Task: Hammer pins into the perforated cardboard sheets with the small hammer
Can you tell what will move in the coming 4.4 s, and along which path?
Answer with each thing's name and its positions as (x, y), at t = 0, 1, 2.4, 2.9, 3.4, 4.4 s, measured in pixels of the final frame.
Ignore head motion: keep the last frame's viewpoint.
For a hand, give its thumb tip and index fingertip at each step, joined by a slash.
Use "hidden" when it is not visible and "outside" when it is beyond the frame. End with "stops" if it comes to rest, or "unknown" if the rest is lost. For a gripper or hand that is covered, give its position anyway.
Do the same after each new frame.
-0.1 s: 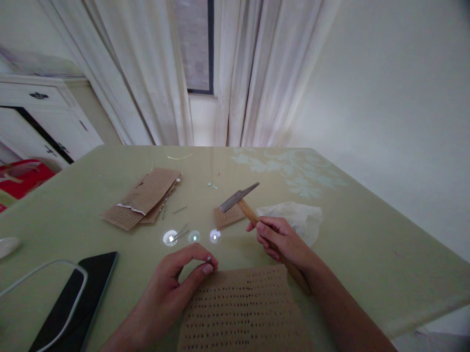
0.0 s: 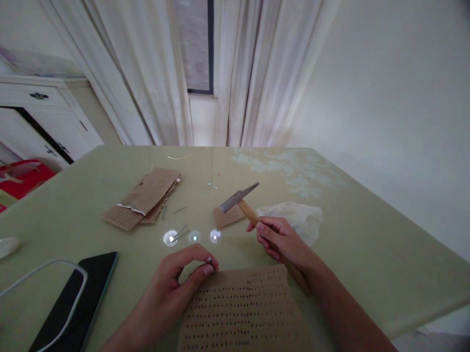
small hammer with wooden handle: (261, 228) (267, 224) (278, 261) (260, 274) (262, 215) (264, 224)
metal pin: (209, 261) (217, 273) (204, 280) stops
left hand: (210, 262)/(213, 271) (214, 272)/(220, 280) (216, 284)/(222, 257) (219, 287)/(224, 273) (189, 239)/(191, 240) (211, 260)/(213, 268)
right hand: (255, 223)/(250, 233) (268, 230)/(262, 241) (285, 278)/(297, 294) (269, 287)/(279, 299) (257, 213)/(252, 221) (259, 219)/(252, 228)

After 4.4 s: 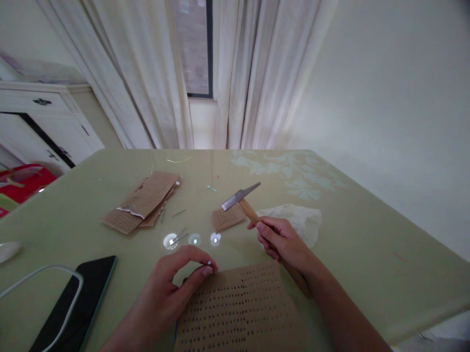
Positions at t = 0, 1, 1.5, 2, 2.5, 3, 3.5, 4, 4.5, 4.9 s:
small hammer with wooden handle: (261, 227) (273, 240) (270, 262) (263, 274) (257, 272) (263, 230) (258, 225) (258, 230) stops
metal pin: (209, 263) (215, 269) (217, 267) (214, 270) (211, 272) (208, 275) stops
metal pin: hidden hidden hidden hidden hidden hidden (180, 238) (194, 233) (209, 258) (209, 260)
left hand: (208, 264)/(211, 272) (210, 272)/(215, 276) (214, 269)/(217, 277) (216, 274)/(222, 283) (214, 296)/(218, 275) (205, 292)/(207, 266) (182, 237)/(185, 238) (190, 236)/(194, 234) (210, 263)/(209, 268) (210, 264)/(209, 268)
right hand: (256, 222)/(250, 231) (271, 246)/(271, 262) (274, 276)/(288, 291) (270, 286)/(284, 302) (266, 284)/(279, 300) (260, 240)/(260, 252) (254, 224)/(249, 232) (252, 227)/(247, 235) stops

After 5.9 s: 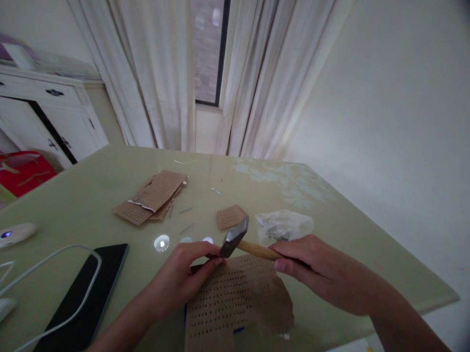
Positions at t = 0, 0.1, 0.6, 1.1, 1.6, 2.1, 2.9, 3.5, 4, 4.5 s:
small hammer with wooden handle: (266, 253) (270, 248) (266, 256) (270, 255) (262, 248) (266, 224) (262, 228) (261, 229) (260, 230) (271, 244)
metal pin: hidden hidden hidden hidden hidden (186, 228) (223, 248) (223, 248) (224, 247) (227, 253)
left hand: (219, 257)/(225, 262) (220, 258)/(225, 263) (221, 262)/(225, 271) (222, 280)/(222, 268) (221, 281)/(221, 269) (185, 231)/(182, 232) (215, 249)/(214, 254) (219, 255)/(220, 260) (220, 255)/(223, 261) (222, 258)/(227, 264)
right hand: (271, 260)/(283, 277) (272, 258)/(284, 276) (271, 265)/(280, 280) (271, 264)/(281, 280) (264, 255)/(268, 269) (260, 218)/(253, 224) (257, 222)/(249, 230) (256, 224)/(249, 232) (255, 225)/(247, 233) (273, 249)/(280, 265)

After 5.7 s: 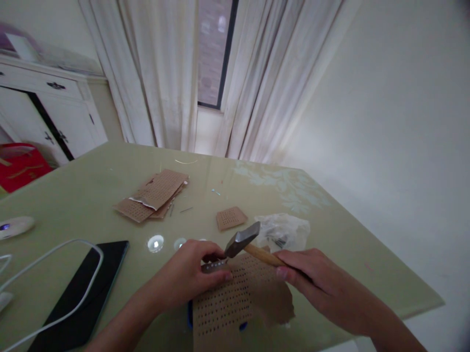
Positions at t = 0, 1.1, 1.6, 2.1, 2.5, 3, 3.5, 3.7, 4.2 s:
small hammer with wooden handle: (272, 260) (261, 229) (259, 229) (259, 231) (259, 231) (260, 231) (266, 242) (270, 249) (264, 257)
large perforated cardboard sheet with notch: (239, 293) (230, 291) stops
metal pin: (187, 209) hidden hidden (214, 242) (216, 249) (217, 249) (220, 254) (221, 254) hidden
left hand: (228, 275)/(226, 267) (189, 224)/(193, 217) (182, 223)/(183, 229) (210, 237)/(210, 242) (215, 249)/(217, 258) (216, 251)/(218, 258) (217, 258)/(222, 262) (218, 259)/(222, 262) (219, 261)/(223, 267)
right hand: (274, 268)/(280, 283) (257, 221)/(250, 229) (255, 223)/(247, 231) (255, 223)/(247, 231) (255, 223)/(248, 231) (255, 224)/(248, 231) (270, 247)/(278, 266) (272, 257)/(279, 274) (270, 265)/(272, 278)

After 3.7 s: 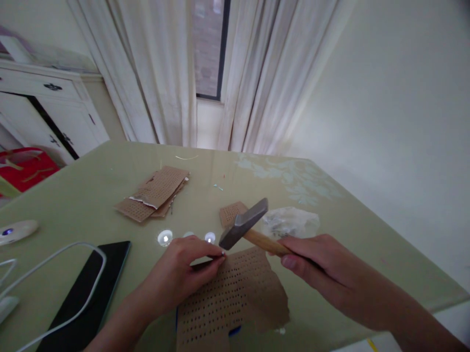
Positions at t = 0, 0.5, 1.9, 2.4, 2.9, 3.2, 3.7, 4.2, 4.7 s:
small hammer with wooden handle: (276, 248) (268, 258) (264, 220) (266, 226) (266, 226) (266, 226) (267, 227) (267, 226) (291, 254)
metal pin: (172, 208) (172, 208) hidden hidden hidden (222, 253) (226, 255) stops
left hand: (220, 259)/(225, 262) (222, 261)/(226, 267) (189, 221)/(191, 217) (177, 223)/(181, 224) (197, 224)/(202, 224) (219, 245)/(224, 251) (224, 251)/(228, 259) (225, 254)/(230, 262) (226, 255)/(232, 262)
right hand: (279, 258)/(287, 275) (276, 267)/(278, 279) (261, 215)/(255, 222) (261, 222)/(255, 230) (261, 223)/(255, 230) (261, 222)/(255, 231) (261, 222)/(255, 231) (262, 223)/(255, 231) (287, 260)/(294, 278)

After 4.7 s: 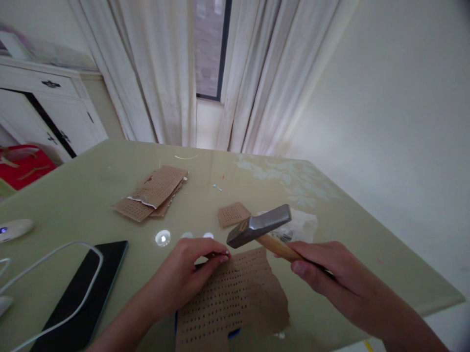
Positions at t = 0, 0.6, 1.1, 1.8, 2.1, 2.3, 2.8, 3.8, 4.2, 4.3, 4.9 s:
small hammer with wooden handle: (289, 254) (279, 257) (281, 255) (267, 230) (258, 227) (255, 231) (264, 236) (264, 236) hidden hidden hidden
large perforated cardboard sheet with notch: (232, 295) (232, 295) (232, 292) (232, 294) (233, 295) (232, 295) (237, 293) (207, 254) (214, 251) (214, 249) (221, 260)
blue plastic basket: (234, 333) (234, 333) (234, 333) (234, 333) (234, 333) (234, 333) (226, 314) (214, 284) (229, 280) (228, 280) (234, 287)
left hand: (224, 255)/(230, 262) (226, 257)/(230, 266) (222, 278)/(223, 259) (224, 278)/(221, 267) (217, 271)/(217, 259) (214, 272)/(214, 259) (218, 263)/(215, 257) (190, 229)/(197, 220) (191, 229)/(196, 223) (191, 227)/(195, 223) (192, 228)/(200, 230)
right hand: (285, 261)/(291, 278) (277, 264)/(285, 281) (281, 262)/(291, 279) (263, 230)/(264, 241) (254, 225)/(252, 218) (251, 229)/(249, 223) (269, 226)/(248, 233) (218, 212)/(214, 211) (204, 214)/(208, 220) (205, 214)/(210, 219) (204, 227)/(216, 226)

